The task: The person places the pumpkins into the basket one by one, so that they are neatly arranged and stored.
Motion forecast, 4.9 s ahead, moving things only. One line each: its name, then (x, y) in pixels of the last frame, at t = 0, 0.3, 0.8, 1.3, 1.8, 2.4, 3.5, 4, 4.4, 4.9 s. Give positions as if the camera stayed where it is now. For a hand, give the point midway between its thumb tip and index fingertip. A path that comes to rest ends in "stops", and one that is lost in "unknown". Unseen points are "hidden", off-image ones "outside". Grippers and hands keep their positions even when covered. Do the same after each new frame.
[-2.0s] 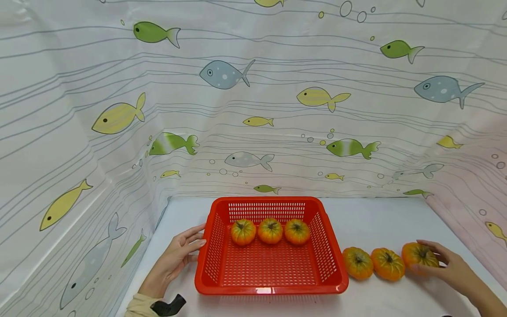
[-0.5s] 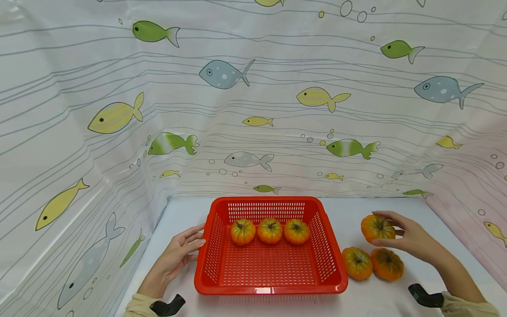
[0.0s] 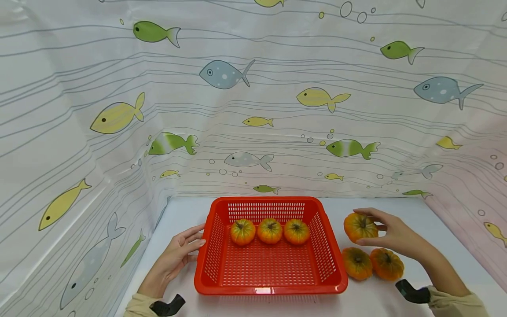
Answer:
orange pumpkin: (360, 228) (354, 227) (337, 229) (321, 229) (303, 235) (285, 240) (257, 254) (247, 262) (242, 264) (242, 265)
right hand: (351, 227) (343, 227) (327, 228) (311, 231) (294, 238) (274, 243) (246, 258) (238, 265) (233, 268) (232, 268)

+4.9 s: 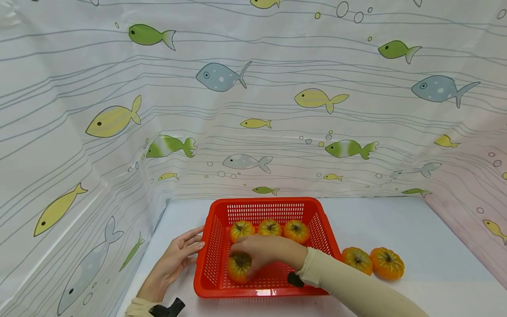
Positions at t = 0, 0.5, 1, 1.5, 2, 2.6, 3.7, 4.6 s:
right hand: (231, 270) (232, 267) (235, 261) (245, 251) (259, 242) (285, 233) (343, 238) (371, 254)

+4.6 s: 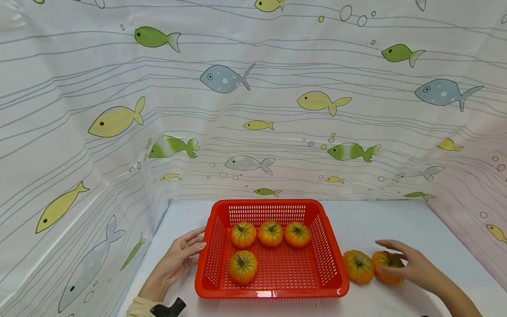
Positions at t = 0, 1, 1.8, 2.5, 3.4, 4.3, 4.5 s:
orange pumpkin: (389, 267) (389, 267) (387, 259) (380, 247) (361, 233) (334, 230) (326, 231)
right hand: (373, 257) (380, 262) (379, 254) (370, 242) (351, 232) (323, 231) (316, 233)

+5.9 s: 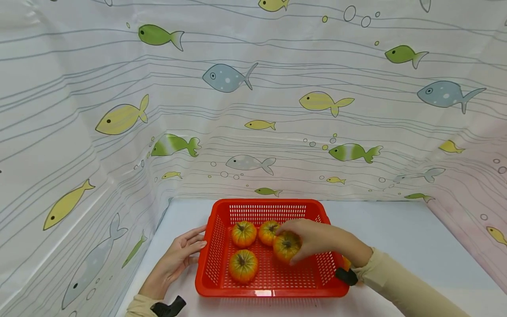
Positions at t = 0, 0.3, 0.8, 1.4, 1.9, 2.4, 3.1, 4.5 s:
orange pumpkin: (288, 247) (280, 252) (272, 260) stops
right hand: (278, 252) (270, 256) (263, 264) (261, 266) (262, 262) (272, 249) (298, 239) (345, 251)

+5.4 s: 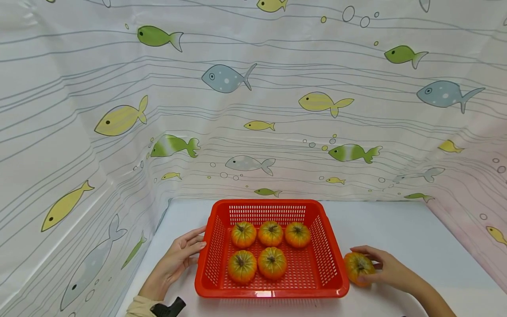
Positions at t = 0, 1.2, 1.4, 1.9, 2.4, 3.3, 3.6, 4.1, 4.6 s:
orange pumpkin: (359, 269) (358, 262) (357, 257) (357, 249) (354, 241) (323, 239) (313, 242) (299, 251) (297, 261)
right hand: (350, 263) (350, 256) (350, 253) (351, 245) (347, 237) (314, 239) (304, 242) (291, 254) (289, 265)

